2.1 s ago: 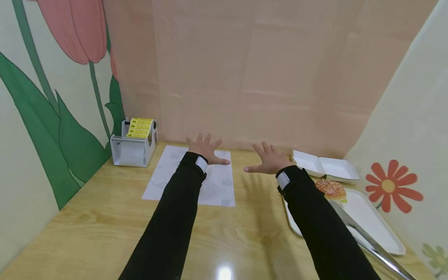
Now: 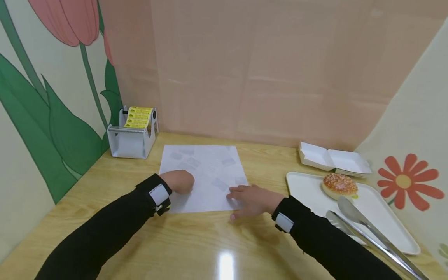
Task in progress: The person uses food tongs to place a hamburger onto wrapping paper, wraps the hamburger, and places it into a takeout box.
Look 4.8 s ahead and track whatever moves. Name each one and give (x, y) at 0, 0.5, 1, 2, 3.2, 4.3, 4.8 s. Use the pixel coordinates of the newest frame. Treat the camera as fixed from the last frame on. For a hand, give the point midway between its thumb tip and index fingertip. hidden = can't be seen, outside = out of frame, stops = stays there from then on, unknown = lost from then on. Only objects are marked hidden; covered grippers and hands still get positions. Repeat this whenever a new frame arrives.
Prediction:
newsprint-patterned wrapping paper: (203, 177) (221, 214) (224, 217) (216, 212) stops
metal food tongs: (372, 236) (372, 236) (372, 236) (372, 236) (373, 238) (376, 234) (403, 241)
left hand: (202, 189) (225, 232) (227, 247) (223, 222) (221, 212) (219, 205) (218, 205)
right hand: (241, 208) (272, 217) (277, 224) (341, 205) (384, 242) (385, 240) (414, 239)

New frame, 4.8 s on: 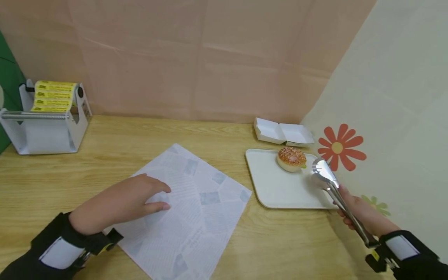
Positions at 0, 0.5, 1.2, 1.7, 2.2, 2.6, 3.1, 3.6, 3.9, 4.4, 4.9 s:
metal food tongs: (342, 202) (336, 197) (326, 189) (322, 187) (322, 190) (319, 185) (294, 179) (256, 177) (239, 184) (229, 189) (228, 189)
sesame bun hamburger: (291, 159) (291, 159) (286, 156) (285, 155) (286, 155) (284, 150) (254, 149) (214, 165) (195, 182) (184, 198) (183, 201)
left hand: (182, 201) (181, 200) (180, 201) (181, 200) (180, 199) (179, 198) (177, 195) (176, 192) (175, 189) (166, 179) (157, 171)
right hand: (348, 199) (340, 189) (327, 181) (325, 183) (326, 186) (325, 183) (302, 178) (271, 180) (256, 185) (247, 188) (245, 189)

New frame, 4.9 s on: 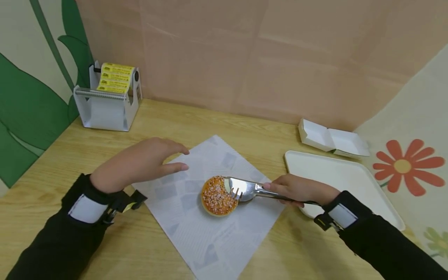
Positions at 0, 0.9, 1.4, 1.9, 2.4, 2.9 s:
metal food tongs: (266, 192) (287, 185) (350, 194) (376, 206) (375, 212) (375, 214)
right hand: (285, 195) (302, 190) (362, 201) (392, 211) (389, 214) (387, 200)

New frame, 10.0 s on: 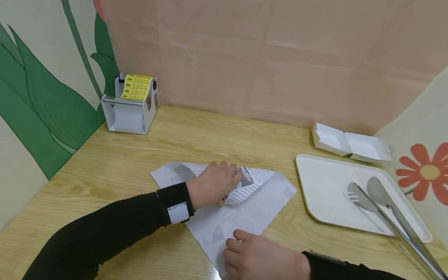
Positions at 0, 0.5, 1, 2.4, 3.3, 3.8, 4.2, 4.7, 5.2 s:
newsprint-patterned wrapping paper: (223, 207) (222, 207) (223, 205) (227, 193) (222, 194) (221, 195) stops
left hand: (241, 188) (242, 187) (243, 186) (243, 190) (243, 185) (242, 176) (241, 176) (237, 171) (235, 174)
right hand: outside (237, 258) (245, 232) (258, 210) (254, 186) (249, 181) (246, 179) stops

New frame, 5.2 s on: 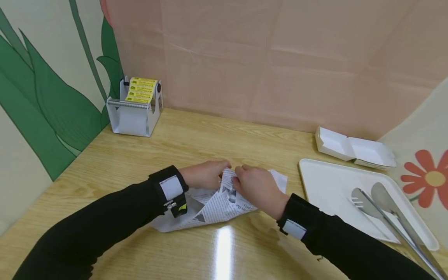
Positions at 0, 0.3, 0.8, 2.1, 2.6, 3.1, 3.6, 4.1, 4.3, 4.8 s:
left hand: (239, 177) (236, 177) (236, 174) (244, 202) (243, 205) stops
right hand: (249, 180) (248, 177) (244, 177) (248, 173) (290, 161) (292, 170) (291, 172) (291, 173) (287, 171) (290, 169)

